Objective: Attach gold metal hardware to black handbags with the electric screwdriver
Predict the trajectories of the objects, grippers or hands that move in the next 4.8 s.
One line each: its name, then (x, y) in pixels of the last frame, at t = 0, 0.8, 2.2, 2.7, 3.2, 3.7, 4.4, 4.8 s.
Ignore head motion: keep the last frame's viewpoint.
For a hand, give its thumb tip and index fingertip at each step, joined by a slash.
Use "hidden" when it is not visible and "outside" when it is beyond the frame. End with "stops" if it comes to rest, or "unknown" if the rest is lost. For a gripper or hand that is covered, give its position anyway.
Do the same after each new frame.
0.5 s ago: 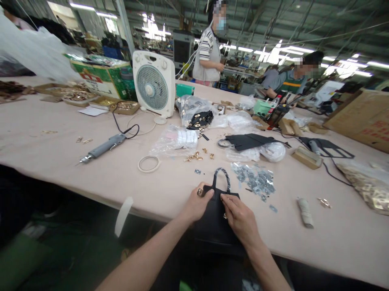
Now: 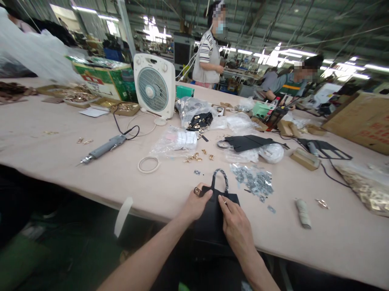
black handbag panel with handle: (214, 217) (222, 219) (207, 213) (210, 213) (216, 212) (208, 205) (207, 199) (211, 207)
left hand: (212, 191)/(212, 191) (205, 193)/(206, 189) (197, 179)/(202, 180) (196, 181)/(201, 181) (195, 185)/(202, 183) (196, 196)/(203, 183) (196, 196)/(204, 183) (198, 197)/(206, 187)
right hand: (228, 212)/(218, 196) (255, 184)/(253, 180) (207, 192)/(209, 187) (202, 195)/(202, 192) (196, 200)/(198, 193) (211, 150)/(209, 148) (201, 151)/(200, 151) (202, 151)/(202, 152)

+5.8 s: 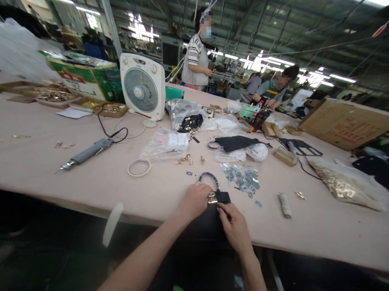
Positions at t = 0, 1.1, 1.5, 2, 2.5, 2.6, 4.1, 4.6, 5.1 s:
black handbag panel with handle: (210, 217) (209, 217) (209, 219) (208, 218) (213, 220) (214, 223) (274, 276) (222, 226) (208, 212)
small gold hardware piece: (218, 206) (225, 198) (224, 198) (221, 195) (228, 202) (229, 206) hidden hidden hidden
left hand: (207, 195)/(213, 194) (221, 210)/(215, 191) (221, 209)/(215, 191) (221, 209)/(216, 192) (226, 215)/(218, 195) (227, 219)/(220, 198) (240, 233)/(230, 217) (211, 200)/(206, 198) (194, 195)/(196, 186)
right hand: (220, 208)/(216, 206) (226, 201)/(227, 198) (226, 201)/(227, 198) (223, 198)/(223, 195) (229, 204)/(239, 191) (228, 208)/(230, 197) outside/(359, 287) (251, 211)/(232, 215) (224, 197)/(227, 192)

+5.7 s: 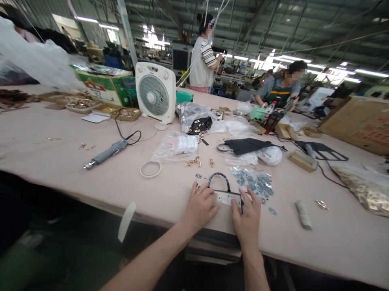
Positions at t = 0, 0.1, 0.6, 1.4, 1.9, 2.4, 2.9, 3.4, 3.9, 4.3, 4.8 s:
black handbag panel with handle: (220, 218) (221, 218) (229, 217) (224, 218) (220, 224) (218, 224) (219, 222) (226, 217) (225, 218) (225, 220) (226, 222)
oval metal backing washer: (272, 211) (272, 211) (272, 211) (265, 205) (225, 198) (216, 200) (217, 199) hidden hidden hidden hidden
small metal backing plate: hidden hidden hidden hidden hidden hidden hidden hidden (259, 194) (270, 195) (241, 200)
left hand: (219, 205)/(220, 197) (220, 204)/(220, 196) (225, 200)/(223, 194) (242, 213)/(238, 200) (232, 212)/(226, 197) (227, 211)/(222, 195) (225, 208)/(223, 194) (227, 206)/(225, 190) (229, 209)/(231, 192) (242, 212)/(237, 201) (242, 205)/(238, 202)
right hand: (236, 200)/(242, 191) (236, 200)/(238, 192) (288, 209)/(286, 205) (269, 207)/(269, 205) (231, 195)/(229, 196) (222, 197)/(219, 198) (220, 196)/(218, 198) (276, 193)/(273, 190) (259, 191)/(260, 194) (271, 196)/(270, 193) (247, 199)/(244, 197)

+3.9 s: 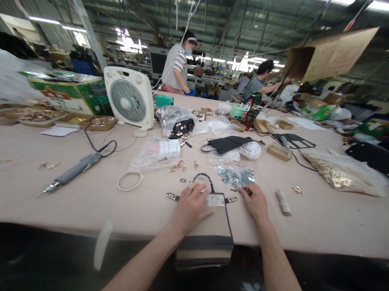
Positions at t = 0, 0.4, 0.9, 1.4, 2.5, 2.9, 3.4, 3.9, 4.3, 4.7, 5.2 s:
black handbag panel with handle: (207, 222) (208, 224) (209, 226) (210, 224) (209, 224) (206, 223) (198, 225) (194, 226) (192, 229) (192, 227) (203, 220)
small metal backing plate: (241, 190) (250, 190) (224, 199) (219, 201) stops
small metal backing plate: hidden hidden hidden hidden hidden (226, 187) (206, 190) (186, 202) (180, 204) (181, 206) hidden
left hand: (211, 211)/(212, 194) (224, 212)/(219, 202) (223, 205)/(219, 203) (228, 212)/(219, 199) (224, 214)/(221, 198) (197, 211)/(195, 197) (190, 210)/(188, 204) (191, 220)/(186, 200) (190, 217)/(186, 201) (188, 215)/(185, 200) (198, 215)/(209, 203)
right hand: (240, 188)/(241, 190) (249, 191)/(250, 188) (227, 199)/(225, 196) (221, 201)/(219, 199) (226, 187)/(227, 187) (225, 188)/(226, 189) (206, 192)/(207, 186) (188, 202)/(187, 199) (185, 203)/(183, 201) (186, 201)/(183, 201) (266, 195)/(268, 191)

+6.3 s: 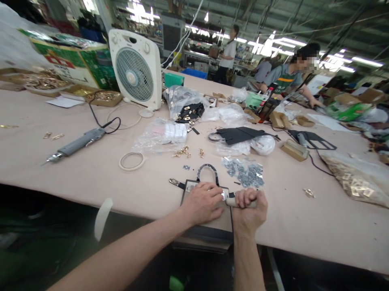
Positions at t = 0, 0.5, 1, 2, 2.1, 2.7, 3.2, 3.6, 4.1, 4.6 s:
black handbag panel with handle: (208, 217) (204, 216) (206, 217) (206, 216) (206, 215) (206, 217) (205, 217) (206, 214) (204, 213) (200, 212)
grey cylindrical pressing tool: (241, 202) (232, 199) (228, 188) (227, 182) (225, 185) (228, 191) (234, 200) (238, 212) (235, 212) (223, 192)
left hand: (223, 210)/(225, 201) (221, 208)/(221, 199) (221, 209)/(221, 198) (219, 204)/(218, 199) (219, 205)/(217, 199) (220, 207)/(219, 193) (220, 208)/(220, 192) (212, 204)/(212, 184) (206, 196)/(209, 190) (202, 195)/(204, 191)
right hand: (259, 191)/(251, 200) (244, 192)/(235, 200) (235, 172)/(230, 184) (232, 162)/(229, 174) (228, 167)/(226, 180) (234, 176)/(231, 189) (240, 184)/(236, 198) (245, 195)/(240, 205) (238, 196)/(235, 209) (233, 178)/(228, 189)

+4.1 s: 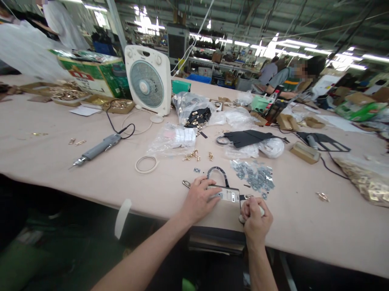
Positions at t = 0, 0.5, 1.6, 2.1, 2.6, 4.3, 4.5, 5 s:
black handbag panel with handle: (219, 214) (214, 213) (209, 212) (210, 212) (213, 211) (212, 217) stops
grey cylindrical pressing tool: (249, 213) (238, 194) (220, 186) (221, 182) (227, 187) (218, 187) (227, 188) (216, 190)
left hand: (220, 198)/(222, 192) (216, 197)/(218, 193) (213, 196)/(214, 192) (214, 196)/(215, 192) (216, 197)/(216, 192) (215, 201)/(214, 195) stops
right hand: (252, 198)/(249, 211) (247, 180)/(242, 190) (222, 172)/(219, 184) (225, 162)/(224, 173) (235, 171)/(232, 184) (217, 176)/(217, 188) (230, 170)/(228, 182) (213, 178)/(213, 191)

